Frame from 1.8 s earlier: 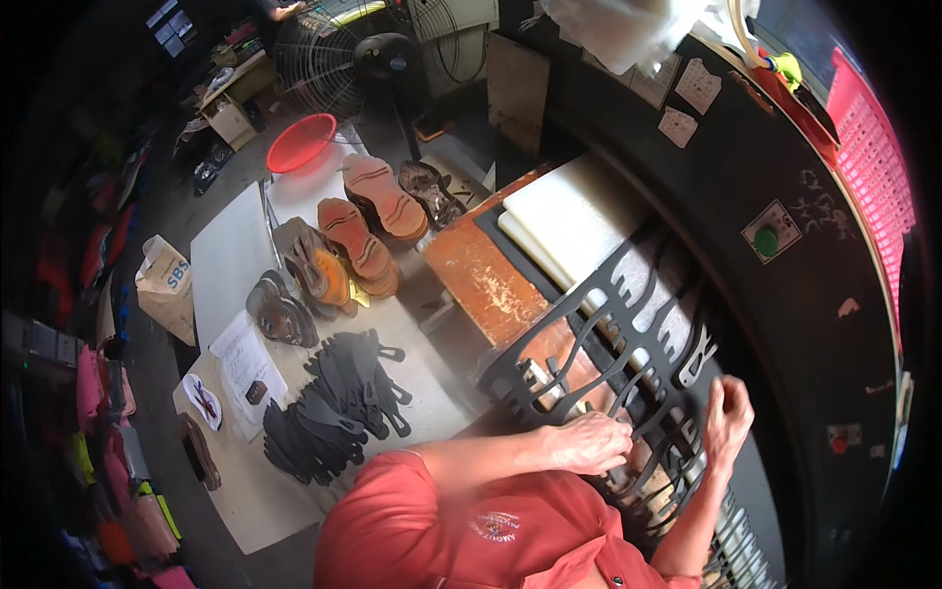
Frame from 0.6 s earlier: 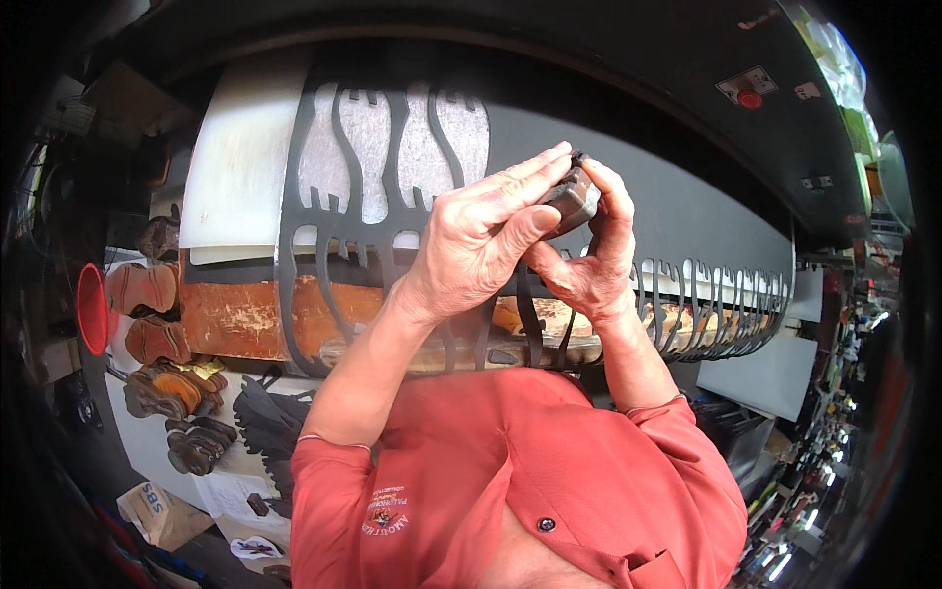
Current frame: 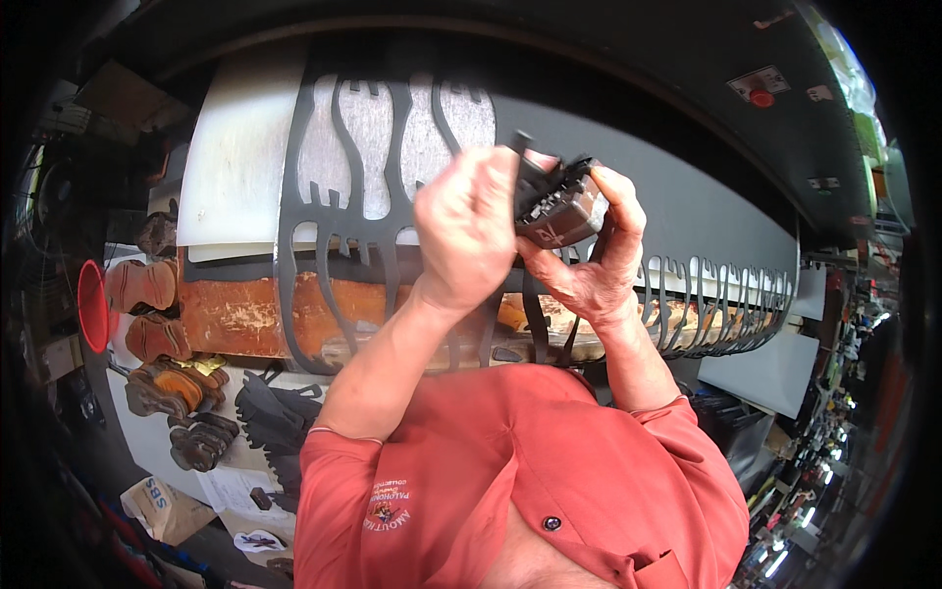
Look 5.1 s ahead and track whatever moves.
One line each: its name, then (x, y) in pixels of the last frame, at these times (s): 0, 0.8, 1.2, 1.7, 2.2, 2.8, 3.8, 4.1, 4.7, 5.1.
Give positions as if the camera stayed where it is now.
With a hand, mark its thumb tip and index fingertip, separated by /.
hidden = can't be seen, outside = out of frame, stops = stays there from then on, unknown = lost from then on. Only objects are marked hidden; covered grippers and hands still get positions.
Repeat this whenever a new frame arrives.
metal cutting die: (565, 209) (567, 233) (570, 247) (581, 212) (524, 169) (527, 166) hidden hidden hidden hidden
black sheet with cut-outs: (523, 133) (523, 133) (523, 133) (523, 133) (523, 133) (523, 133) (577, 263) (580, 288) (554, 312) (540, 325)
worn orange sliding press table with white cutting board: (243, 315) (243, 315) (243, 315) (243, 315) (243, 315) (243, 315) (266, 337) (264, 356) (256, 356) (269, 379)
black cut-out piece: (530, 169) (514, 175) (329, 153) (276, 431) hidden hidden hidden hidden hidden hidden
left hand: (501, 156)/(529, 162) (495, 192)/(490, 210) (281, 145)/(302, 128) (230, 416)/(231, 416) (346, 251)/(330, 212) (511, 229)/(511, 186) (423, 300)/(422, 306) (401, 296)/(400, 297) (365, 286)/(358, 289) (390, 294)/(381, 292)
right hand: (516, 239)/(591, 172) (518, 257)/(597, 204) (528, 271)/(619, 225) (535, 261)/(628, 141) (566, 172)/(512, 159) (537, 239)/(542, 164) (708, 256)/(708, 235) (803, 331)/(790, 312) (775, 316)/(769, 298) (690, 289)/(687, 294)

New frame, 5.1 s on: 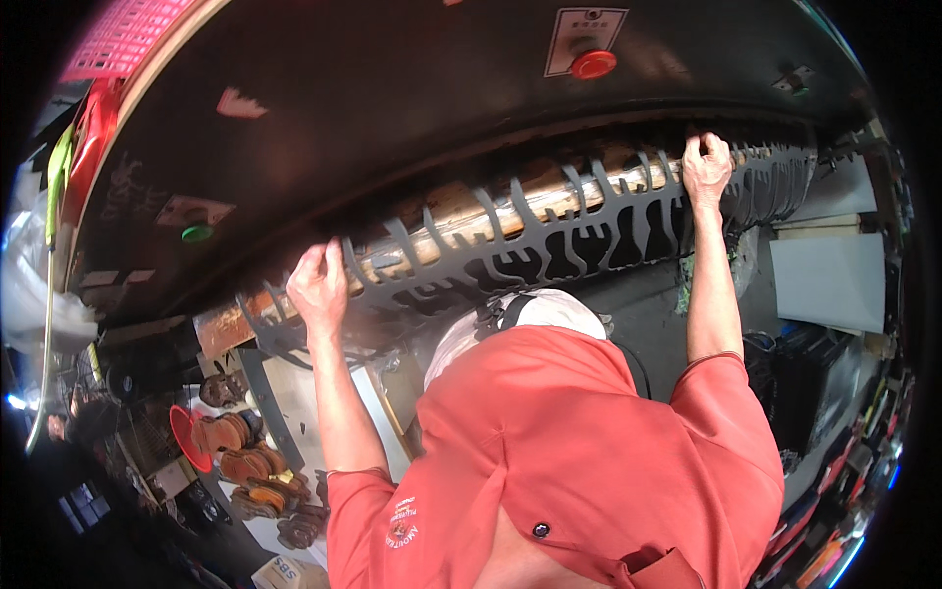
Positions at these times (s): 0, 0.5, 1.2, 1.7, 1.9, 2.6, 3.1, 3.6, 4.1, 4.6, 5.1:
metal cutting die: hidden hidden (375, 125) (408, 88) (430, 94) (420, 119) (437, 131) (476, 95) (479, 109) (483, 105) (511, 85)
black sheet with cut-outs: (523, 236) (490, 165) (364, 140) stops
worn orange sliding press table with white cutting board: (235, 324) (224, 317) (217, 307) stops
black cut-out piece: hidden hidden hidden (390, 94) (402, 95) (353, 111) (292, 151) (228, 215) (232, 390) hidden hidden
left hand: (333, 243)/(330, 247) (346, 252)/(343, 250) (303, 161)/(307, 141) (340, 152)/(337, 131) (369, 135)/(339, 118) (318, 112)/(355, 105) (234, 159)/(257, 149) (170, 218)/(188, 207) (169, 377)/(186, 380) (187, 316)/(191, 310) (464, 147)/(454, 119)
right hand: (694, 134)/(696, 142) (694, 130)/(697, 139) (361, 162)/(355, 116) (390, 59)/(387, 57) (414, 55)/(406, 60) (400, 74)/(390, 80) (431, 65)/(409, 89) (474, 79)/(461, 68) (459, 134)/(455, 85) (469, 127)/(468, 85) (496, 105)/(506, 64)

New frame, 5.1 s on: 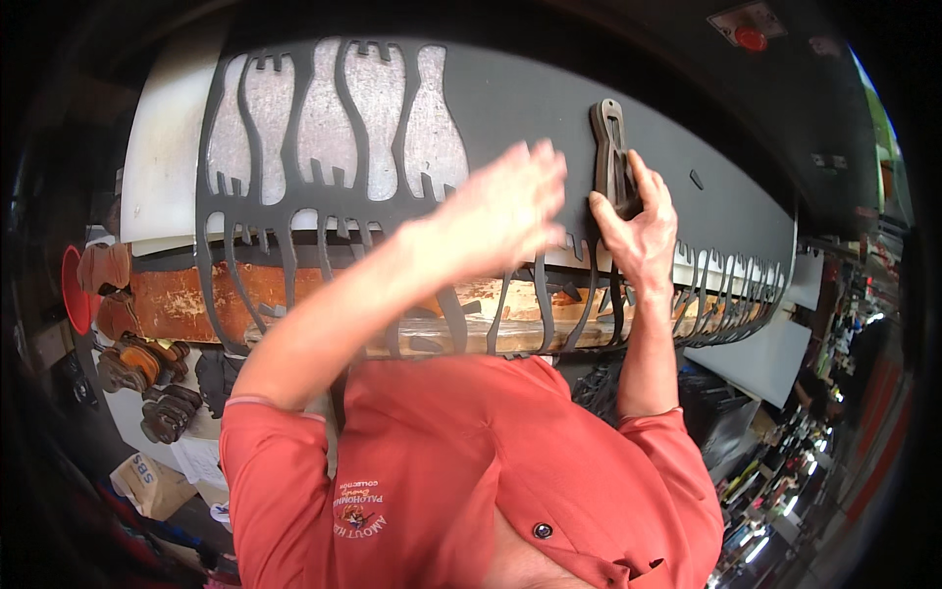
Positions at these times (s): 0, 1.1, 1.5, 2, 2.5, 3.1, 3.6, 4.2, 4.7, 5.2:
metal cutting die: (612, 162) (498, 119) (488, 146) (488, 146) (488, 146) (488, 146) (488, 146) (488, 146) (477, 120) (516, 122)
black sheet with cut-outs: (567, 199) (567, 199) (567, 199) (527, 196) (589, 241) (594, 289) (595, 292) (575, 223) (551, 204) (551, 204)
worn orange sliding press table with white cutting board: (184, 305) (184, 305) (184, 305) (187, 308) (207, 318) (242, 368) (249, 377) (212, 347) (182, 310) (182, 310)
left hand: (548, 235)/(551, 189) (501, 223)/(491, 158) (446, 245)/(454, 204) (417, 298)/(418, 295) (388, 274)/(390, 271) (375, 268)/(379, 258) (507, 300)/(504, 295) (516, 317)/(512, 318) (481, 240)/(489, 246) (423, 110)/(422, 82)
right hand: (598, 197)/(632, 154) (535, 105)/(511, 76) (524, 161)/(551, 88) (489, 201)/(523, 133) (798, 292)/(800, 266) (758, 306)/(745, 283) (665, 268)/(664, 274) (670, 263)/(669, 259) (456, 105)/(495, 43) (499, 112)/(535, 39)

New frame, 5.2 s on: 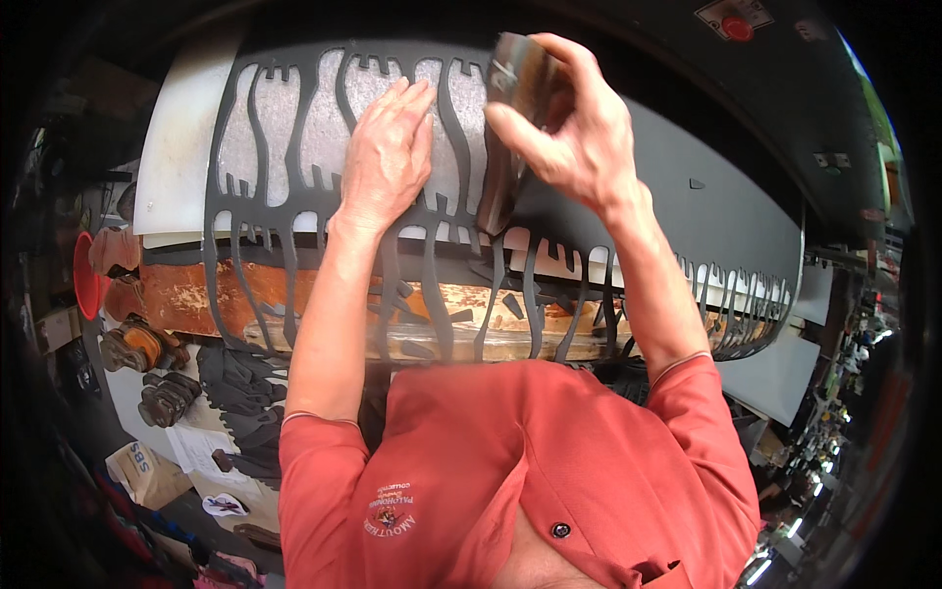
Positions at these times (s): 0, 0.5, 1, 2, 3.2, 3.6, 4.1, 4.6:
metal cutting die: (511, 130) (568, 180) (569, 204) (572, 264) (538, 157) (534, 148) (509, 166) (509, 166)
black sheet with cut-outs: (545, 218) (545, 218) (545, 218) (545, 218) (545, 218) (545, 218) (582, 234) (621, 247)
worn orange sliding press table with white cutting board: (191, 300) (191, 300) (191, 300) (191, 300) (191, 300) (191, 300) (197, 295) (211, 301)
black cut-out piece: hidden hidden (541, 159) (346, 141) hidden hidden hidden hidden
left hand: (426, 118)/(426, 90) (560, 184)/(570, 131) (518, 147)/(540, 146) (292, 132)/(332, 113) (509, 227)/(507, 166) (510, 223)/(508, 173) (468, 315)/(473, 297) (443, 287)/(443, 292)
right hand: (494, 119)/(533, 46) (519, 223)/(592, 136) (514, 233)/(596, 163) (545, 283)/(638, 257) (528, 228)/(555, 148) (537, 229)/(538, 155) (563, 226)/(596, 176) (846, 262)/(836, 255)

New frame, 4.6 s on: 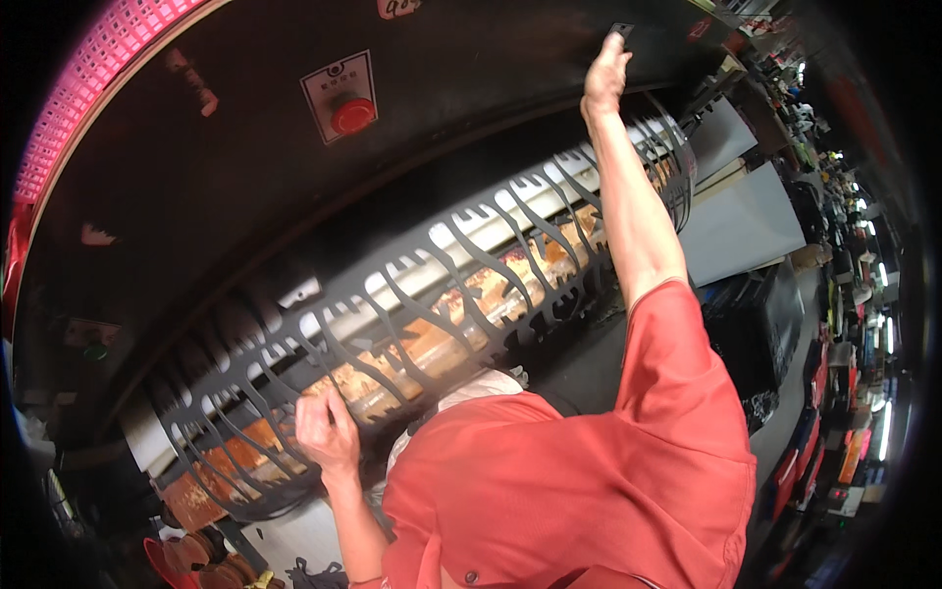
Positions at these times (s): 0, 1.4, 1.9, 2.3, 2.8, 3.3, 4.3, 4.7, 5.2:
metal cutting die: (299, 292) (299, 292) (285, 260) (289, 228) (318, 210) (335, 194) (350, 209) (360, 192) (360, 192)
black sheet with cut-outs: (419, 258) (410, 256) (360, 279) stops
black cut-out piece: hidden hidden hidden hidden (308, 262) (304, 265) (267, 379) (284, 561) hidden
left hand: (329, 393)/(329, 396) (426, 370)/(421, 365) (271, 298)/(253, 268) (291, 296)/(275, 269) (307, 294)/(300, 281) (300, 263)/(311, 265) (235, 387)/(238, 372) (279, 569)/(274, 563) (282, 577)/(268, 564)
right hand: (621, 40)/(629, 52) (535, 222)/(538, 236) (299, 314)/(269, 267) (301, 249)/(280, 218) (314, 188)/(300, 181) (351, 171)/(331, 160) (353, 254)/(340, 196) (353, 229)/(357, 177) (372, 224)/(358, 176)

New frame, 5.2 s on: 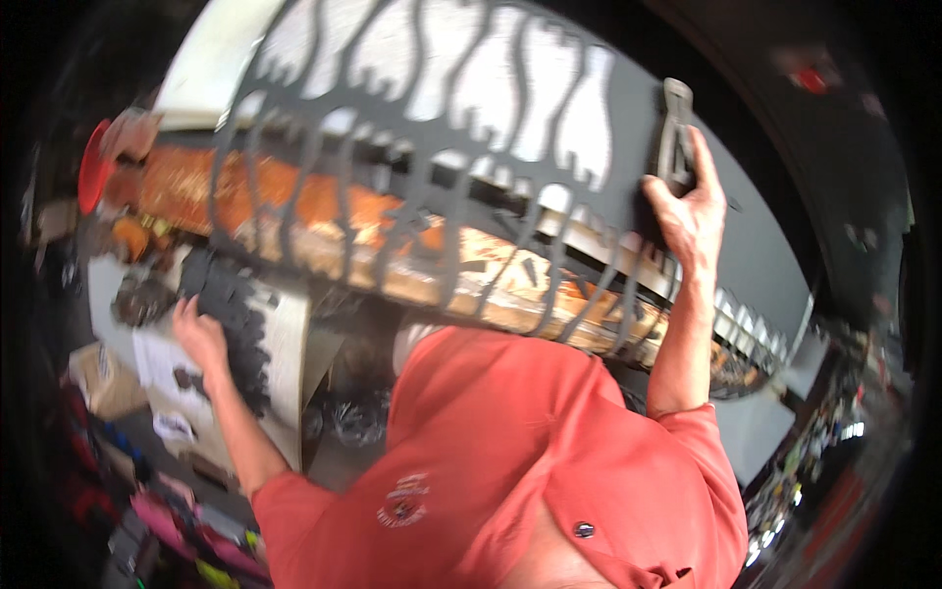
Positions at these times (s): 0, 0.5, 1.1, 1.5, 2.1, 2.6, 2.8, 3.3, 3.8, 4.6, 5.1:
metal cutting die: (673, 147) (674, 173) (635, 168) (606, 144) (595, 140) (574, 136) stops
black sheet with cut-outs: (618, 206) (618, 206) (618, 206) (618, 206) (618, 206) (634, 217) (613, 215) (652, 255) (634, 309) (570, 290) (614, 215)
worn orange sliding press table with white cutting board: (199, 184) (199, 184) (199, 184) (199, 184) (199, 184) (203, 178) (201, 187) (241, 213) (256, 275) (227, 298) (253, 291)
left hand: (197, 315)/(194, 293) (625, 85)/(618, 53) (583, 203)/(581, 164) (609, 224)/(624, 168) (610, 223)/(625, 175) (520, 285)/(532, 278) (515, 280)/(524, 279) (490, 243)/(490, 245) (487, 227)/(487, 227) (535, 251)/(526, 242) (531, 308)/(526, 296)
right hand: (657, 182)/(684, 136) (680, 207)/(706, 168) (693, 184)/(664, 155) (659, 136)/(671, 107) (654, 135)/(646, 102) (615, 222)/(654, 177) (609, 205)/(642, 178) (798, 347)/(809, 335) (826, 394)/(823, 372) (722, 313)/(716, 318) (731, 336)/(730, 337)

